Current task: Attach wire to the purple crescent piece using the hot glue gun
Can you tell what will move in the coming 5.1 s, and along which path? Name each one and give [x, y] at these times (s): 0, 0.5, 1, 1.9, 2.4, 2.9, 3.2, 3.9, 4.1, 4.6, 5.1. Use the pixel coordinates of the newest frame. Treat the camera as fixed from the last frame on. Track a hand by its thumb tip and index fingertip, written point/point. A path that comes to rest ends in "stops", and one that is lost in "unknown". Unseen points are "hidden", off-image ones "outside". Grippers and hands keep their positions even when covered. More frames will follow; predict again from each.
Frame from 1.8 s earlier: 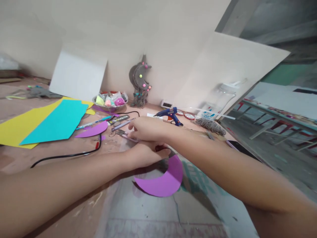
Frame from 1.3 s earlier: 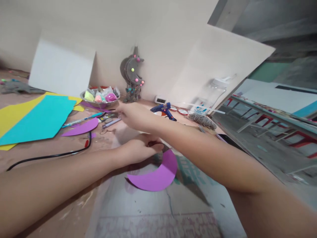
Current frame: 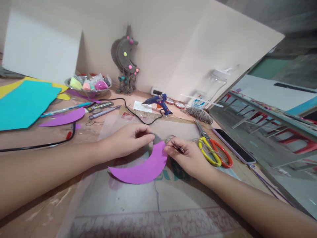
purple crescent with twine-wrapped tip: [147, 171] [145, 174] [141, 181] [141, 186] [142, 180] [146, 176] [144, 178] [145, 178] [147, 176] [148, 179] [149, 181]
small metal thread snips: [178, 149] [176, 151] [165, 145] [162, 146] [172, 139] [182, 151] [178, 152] [181, 151] [177, 154] stops
left hand: [154, 137]/[150, 144] [154, 134]/[148, 144] [155, 141]/[149, 149] [155, 142]/[148, 150] [155, 140]/[150, 149] [155, 138]/[149, 146] [155, 138]/[149, 146] [156, 139]/[150, 147] [156, 137]/[151, 146] [156, 144]/[152, 150] [156, 147]/[149, 151]
right hand: [164, 148]/[168, 155] [163, 152]/[167, 157] [169, 148]/[163, 140] [166, 148]/[162, 142] [171, 144]/[166, 136] [169, 148]/[172, 149] [166, 147]/[163, 147] [167, 148]/[163, 143] [163, 153]/[164, 152] [162, 154]/[166, 160] [162, 153]/[167, 159]

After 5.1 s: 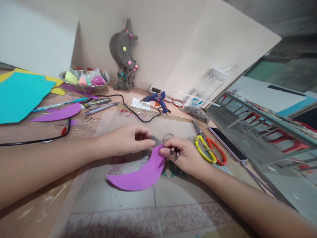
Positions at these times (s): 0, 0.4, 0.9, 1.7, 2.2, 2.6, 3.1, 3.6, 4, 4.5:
purple crescent with twine-wrapped tip: [146, 177] [147, 178] [146, 183] stops
small metal thread snips: [174, 153] [175, 152] [171, 137] [161, 146] [160, 147] [159, 146] [162, 146] [159, 147] stops
right hand: [160, 150]/[165, 156] [160, 149]/[165, 155] [171, 143]/[166, 134] [163, 149]/[162, 145] [162, 151]/[162, 146] [162, 151]/[162, 146] [166, 150]/[163, 145] [163, 151]/[161, 146] stops

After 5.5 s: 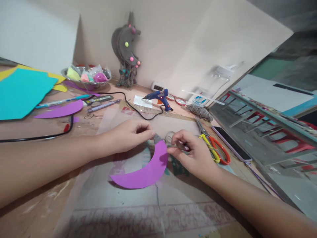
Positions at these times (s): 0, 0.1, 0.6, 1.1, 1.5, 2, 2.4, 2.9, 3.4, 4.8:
purple crescent with twine-wrapped tip: [150, 174] [150, 170] [154, 165] [155, 163] [161, 171] [189, 157] [177, 161] [183, 164] [184, 169] [186, 170]
small metal thread snips: [182, 146] [182, 145] [179, 143] [180, 141] [182, 137] [179, 139] [168, 141] stops
left hand: [154, 133]/[148, 141] [154, 130]/[148, 138] [158, 136]/[150, 142] [155, 128]/[153, 134] [155, 133]/[161, 129] [157, 131]/[157, 136] [156, 131]/[153, 138] [156, 132]/[156, 139] stops
right hand: [167, 148]/[172, 145] [166, 145]/[171, 149] [166, 143]/[171, 152] [167, 140]/[175, 150] [169, 139]/[176, 147] [168, 139]/[169, 146] [170, 143]/[164, 140] [167, 142]/[162, 142] [167, 145]/[162, 144] [170, 144]/[165, 142]

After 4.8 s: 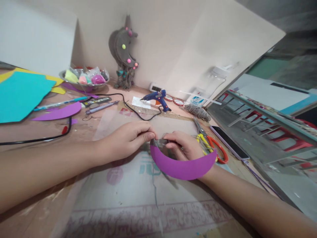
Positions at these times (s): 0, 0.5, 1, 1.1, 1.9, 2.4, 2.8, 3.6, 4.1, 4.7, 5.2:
purple crescent with twine-wrapped tip: [183, 170] [182, 168] [182, 168] [182, 170] [181, 168] [181, 161] [150, 162] [147, 167] [147, 167] [165, 162] [160, 150]
small metal thread snips: [163, 141] [163, 142] [162, 142] [162, 142] [163, 142] [171, 134] [177, 141] [180, 142] [177, 144] [179, 152] [178, 148]
left hand: [154, 135]/[155, 141] [154, 135]/[155, 142] [154, 135]/[154, 141] [155, 135]/[154, 141] [155, 136]/[154, 142] [153, 133]/[156, 138] [148, 126]/[154, 128] [156, 136]/[149, 145] [156, 139]/[155, 142] [152, 143]/[167, 151] [157, 135]/[153, 142]
right hand: [167, 144]/[163, 142] [166, 147]/[161, 144] [164, 145]/[161, 145] [164, 145]/[161, 146] [165, 147]/[162, 145] [173, 138]/[169, 134] [163, 142]/[164, 143] [167, 142]/[164, 134] [164, 143]/[165, 147] [167, 154]/[159, 156] [164, 145]/[161, 149]

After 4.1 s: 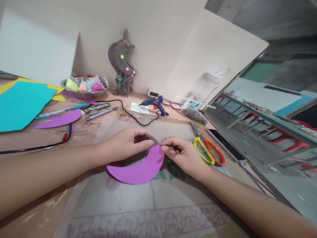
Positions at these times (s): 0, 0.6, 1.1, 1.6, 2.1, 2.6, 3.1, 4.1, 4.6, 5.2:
purple crescent with twine-wrapped tip: [145, 171] [162, 166] [157, 154] [158, 160] [158, 162] stops
small metal thread snips: [173, 148] [175, 155] [175, 152] [175, 155] [175, 148] [168, 142] [164, 147] stops
left hand: [153, 143]/[153, 147] [149, 147]/[163, 155] [154, 139]/[150, 147] [154, 144]/[145, 151] [152, 138]/[145, 148] stops
right hand: [161, 148]/[162, 151] [164, 157]/[157, 160] [161, 149]/[158, 153] [161, 155]/[154, 154] [163, 153]/[163, 137] [168, 148]/[160, 134] [166, 151]/[159, 143] stops

